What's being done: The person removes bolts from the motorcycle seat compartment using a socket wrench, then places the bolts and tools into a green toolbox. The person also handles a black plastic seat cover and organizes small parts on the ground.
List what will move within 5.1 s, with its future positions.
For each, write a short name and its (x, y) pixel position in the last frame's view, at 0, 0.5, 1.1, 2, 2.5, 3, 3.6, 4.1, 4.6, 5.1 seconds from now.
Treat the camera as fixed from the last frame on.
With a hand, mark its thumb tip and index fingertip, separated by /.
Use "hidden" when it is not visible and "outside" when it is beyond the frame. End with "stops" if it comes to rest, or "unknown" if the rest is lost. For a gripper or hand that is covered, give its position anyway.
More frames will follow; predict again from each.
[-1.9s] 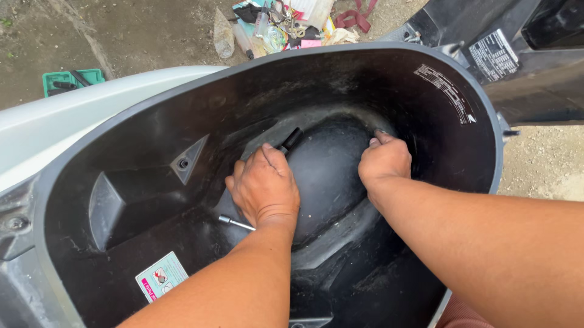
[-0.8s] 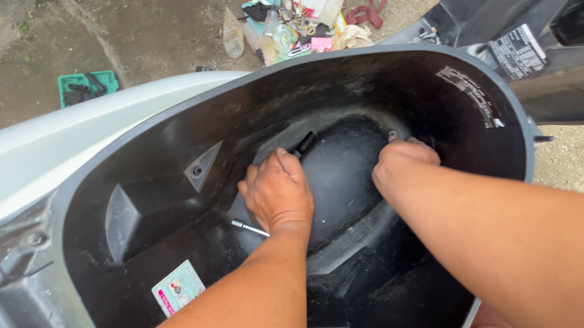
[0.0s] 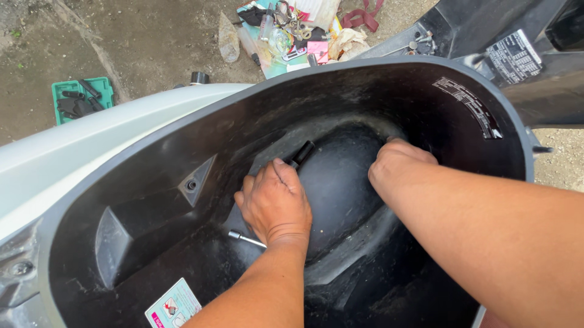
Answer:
right hand: (393, 137)/(405, 146) (390, 135)/(402, 150) (380, 132)/(392, 146) (390, 136)/(401, 147) stops

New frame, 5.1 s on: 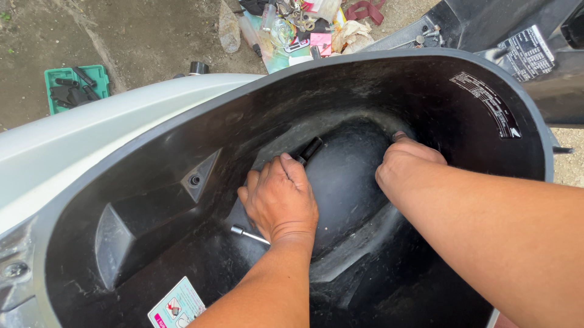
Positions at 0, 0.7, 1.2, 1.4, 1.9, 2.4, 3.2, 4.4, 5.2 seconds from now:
black deep socket: (310, 150) (311, 151) (311, 151) (311, 150) (310, 148) (401, 148) (405, 140) (402, 131) (389, 117)
left hand: (287, 157)/(292, 173) (288, 157)/(291, 172) (288, 155)/(292, 170) (288, 156)/(291, 171) (288, 155)/(290, 168) (400, 151)/(380, 155) (407, 144)/(395, 132) (402, 129)/(393, 115) (396, 121)/(393, 104)
right hand: (402, 130)/(410, 149) (400, 132)/(413, 143) (400, 134)/(414, 141) (401, 136)/(416, 140) (396, 144)/(412, 138) (576, 127)/outside outside/(534, 112) stops

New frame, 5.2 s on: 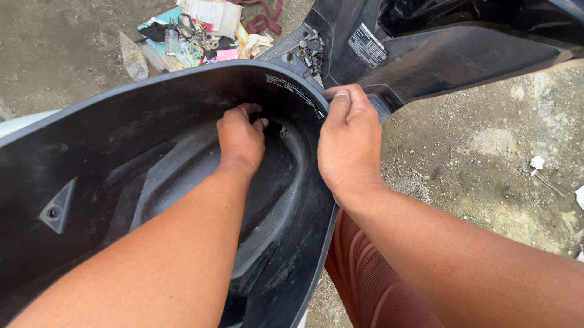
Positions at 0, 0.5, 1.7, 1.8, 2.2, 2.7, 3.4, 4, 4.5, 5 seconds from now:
black deep socket: (256, 118) (256, 118) (268, 123) (270, 130) (265, 126) (355, 105) (314, 123) (294, 127) (280, 142) (284, 140)
small silver bolt: (283, 130) (283, 130) (283, 130) (283, 130) (286, 131) (289, 131) (266, 115) (252, 122) (277, 124) hidden
left hand: (263, 121)/(258, 107) (263, 120)/(258, 107) (268, 127)/(270, 111) (268, 129)/(269, 114) (242, 144)/(242, 135) (293, 132)/(274, 124) (268, 122)/(264, 95) (242, 118)/(253, 101) (268, 134)/(274, 123) (273, 146)/(272, 132)
right hand: (344, 91)/(325, 98) (345, 90)/(327, 97) (344, 92)/(326, 98) (344, 93)/(326, 100) (253, 149)/(271, 109) (357, 110)/(351, 90) (309, 138)/(291, 111) (305, 143)/(298, 116) (270, 164)/(271, 144) (275, 155)/(285, 152)

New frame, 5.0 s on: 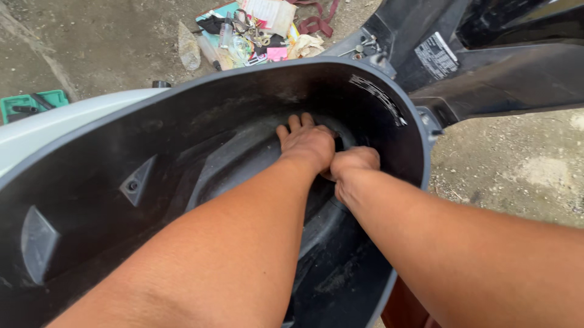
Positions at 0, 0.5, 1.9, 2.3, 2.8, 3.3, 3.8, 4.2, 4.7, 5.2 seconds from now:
black deep socket: (338, 145) (333, 142) (337, 137) (335, 137) (340, 136) stops
left hand: (328, 150)/(326, 135) (326, 147)/(322, 135) (332, 143)/(338, 132) (329, 145)/(337, 131) (329, 146)/(336, 133) (329, 141)/(337, 131) (329, 142)/(335, 133) (329, 141)/(337, 129) stops
right hand: (327, 159)/(337, 157) (333, 128)/(337, 139) (353, 119)/(333, 144) (344, 129)/(332, 143) (344, 135)/(336, 142) (349, 124)/(336, 143) (342, 119)/(335, 141) stops

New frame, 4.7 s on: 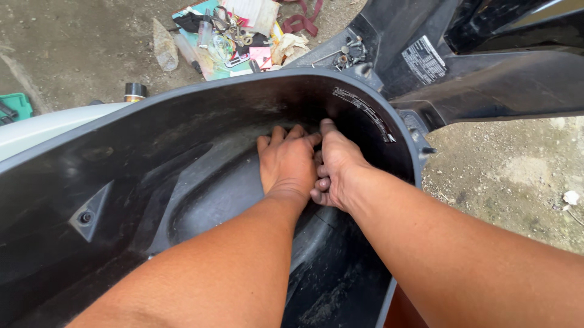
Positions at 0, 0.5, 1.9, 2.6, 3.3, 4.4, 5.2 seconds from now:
right hand: (326, 132)/(317, 156) (329, 131)/(319, 156) (331, 132)/(322, 155) (330, 132)/(322, 158) (339, 138)/(325, 156) (336, 136)/(324, 155) (338, 145)/(322, 157)

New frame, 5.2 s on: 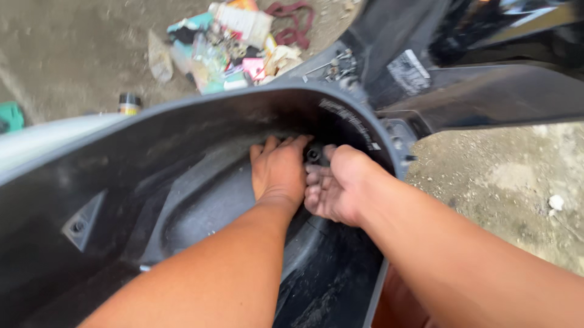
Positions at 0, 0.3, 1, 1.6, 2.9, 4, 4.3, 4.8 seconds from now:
black deep socket: (314, 153) (312, 153) (319, 149) hidden (319, 157) (323, 162) (320, 155) (322, 154)
left hand: (299, 158)/(309, 140) (293, 135)/(285, 134) (322, 145)/(308, 142) (329, 154)/(328, 142) (312, 150)/(332, 149) (315, 158)/(333, 159) (314, 154)/(331, 148) (312, 149)/(324, 147)
right hand: (325, 153)/(309, 165) (449, 108)/(417, 97) (419, 133)/(391, 134) (416, 133)/(390, 136) (418, 135)/(387, 137) stops

